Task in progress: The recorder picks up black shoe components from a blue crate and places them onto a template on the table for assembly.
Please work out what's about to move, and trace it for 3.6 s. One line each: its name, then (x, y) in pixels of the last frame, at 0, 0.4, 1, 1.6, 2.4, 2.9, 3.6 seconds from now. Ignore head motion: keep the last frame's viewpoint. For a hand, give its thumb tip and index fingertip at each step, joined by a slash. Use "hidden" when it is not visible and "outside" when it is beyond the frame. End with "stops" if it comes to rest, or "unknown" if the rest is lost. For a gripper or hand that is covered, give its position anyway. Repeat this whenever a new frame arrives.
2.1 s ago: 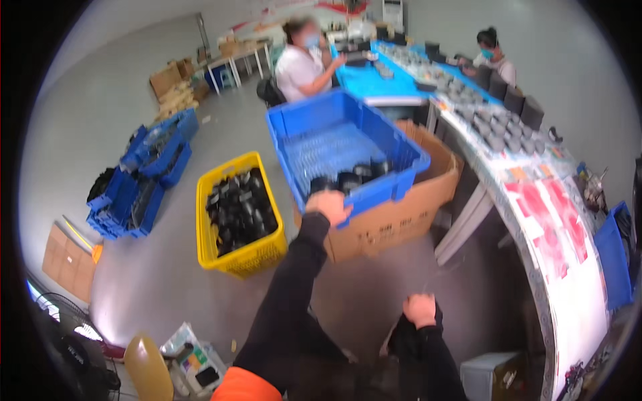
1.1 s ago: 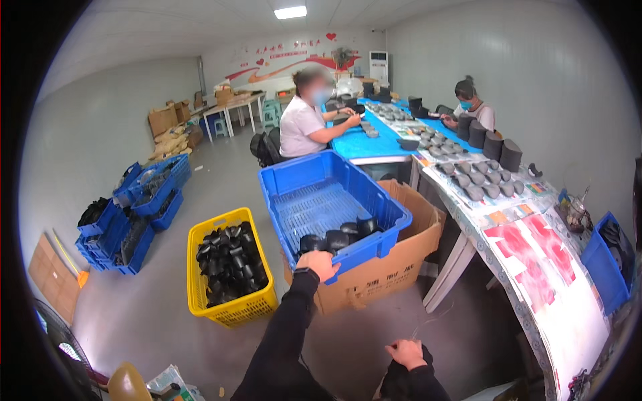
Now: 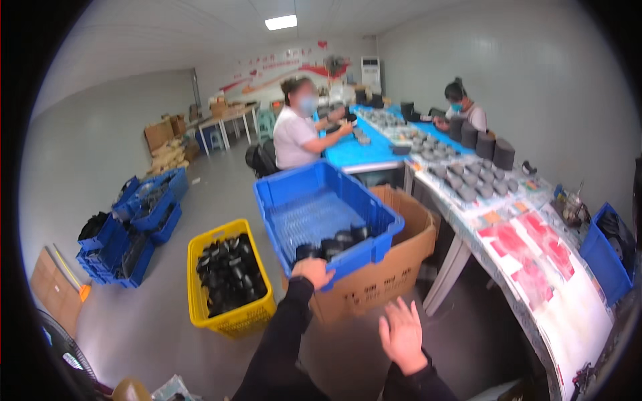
right hand: (381, 321)/(389, 310) (394, 355)/(400, 353) (397, 354)/(408, 350) stops

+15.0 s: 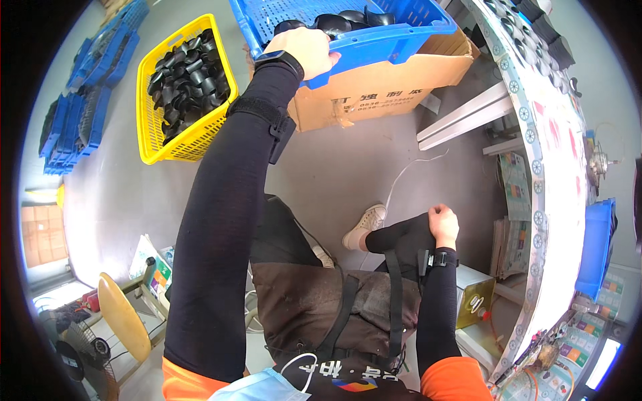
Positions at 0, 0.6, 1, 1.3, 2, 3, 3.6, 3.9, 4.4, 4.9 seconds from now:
left hand: (336, 56)/(319, 47) (334, 55)/(320, 47) (335, 55)/(320, 47) (335, 55)/(319, 47) (336, 56)/(319, 46) (337, 55)/(319, 49) (337, 57)/(316, 50) (337, 54)/(314, 51) (337, 62)/(320, 62) (334, 60)/(317, 61)
right hand: (432, 209)/(434, 211) (433, 209)/(434, 211) (434, 209)/(435, 210) (440, 209)/(443, 209) (434, 207)/(437, 209) (415, 200)/(418, 201) (416, 199)/(419, 200) (416, 195)/(419, 198) (412, 199)/(415, 201) (412, 199)/(413, 199)

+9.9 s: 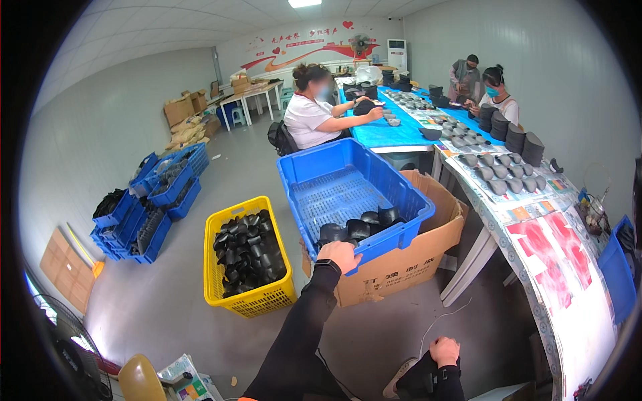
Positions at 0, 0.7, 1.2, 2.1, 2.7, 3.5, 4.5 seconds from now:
right hand: (435, 343)/(437, 345) (433, 344)/(436, 345) (434, 344)/(436, 344) (433, 344)/(435, 345) (433, 343)/(436, 343) (434, 343)/(437, 344) (433, 335)/(458, 309)

